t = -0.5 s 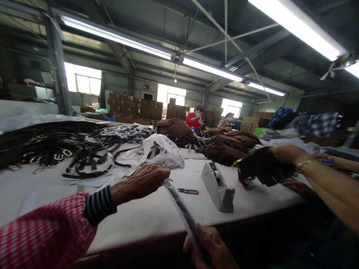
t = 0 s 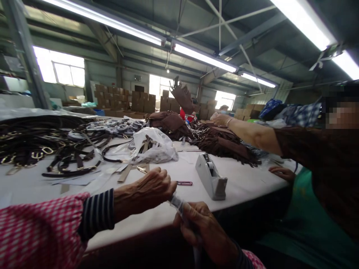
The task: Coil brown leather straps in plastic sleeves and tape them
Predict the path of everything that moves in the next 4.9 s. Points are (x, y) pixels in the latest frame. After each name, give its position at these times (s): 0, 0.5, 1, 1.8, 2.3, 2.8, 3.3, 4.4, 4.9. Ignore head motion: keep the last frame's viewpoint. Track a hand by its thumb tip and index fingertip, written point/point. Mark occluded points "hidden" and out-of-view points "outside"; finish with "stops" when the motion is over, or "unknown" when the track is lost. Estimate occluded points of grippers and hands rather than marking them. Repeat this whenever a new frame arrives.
brown leather strap in clear plastic sleeve: (190, 220) (185, 222) (163, 219) (151, 204) (146, 213) (150, 210) (140, 209) (163, 209) (170, 203)
left hand: (167, 184)/(166, 189) (152, 215)/(157, 208) (147, 197)/(150, 194) (140, 190)/(132, 196) (145, 193)/(136, 200) (145, 200)/(144, 205) (135, 197)/(132, 203) (151, 213)/(145, 226) (160, 207)/(153, 219)
right hand: (184, 202)/(173, 228) (189, 218)/(188, 246) (155, 207)/(153, 220) (149, 203)/(157, 220) (152, 212)/(151, 224) (153, 213)/(151, 225) (150, 215)/(149, 228) (160, 211)/(167, 217) (165, 215)/(169, 211)

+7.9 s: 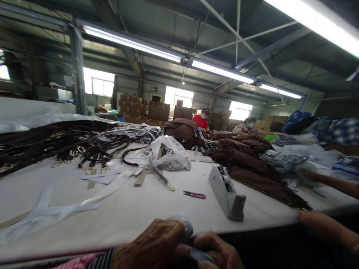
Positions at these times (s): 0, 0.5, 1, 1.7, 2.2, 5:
brown leather strap in clear plastic sleeve: (184, 230) (181, 198) (179, 207) (182, 192) (169, 236) (152, 203)
left hand: (189, 253)/(183, 252) (192, 183)/(192, 198) (182, 222)/(182, 220) (188, 172)/(192, 183) outside/(167, 259) (153, 185)/(156, 196)

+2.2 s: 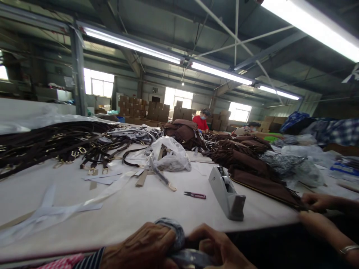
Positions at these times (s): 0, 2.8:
brown leather strap in clear plastic sleeve: (172, 235) (154, 203)
left hand: outside/(169, 257) (155, 185)/(158, 196)
right hand: outside/(190, 247) (165, 207)/(162, 204)

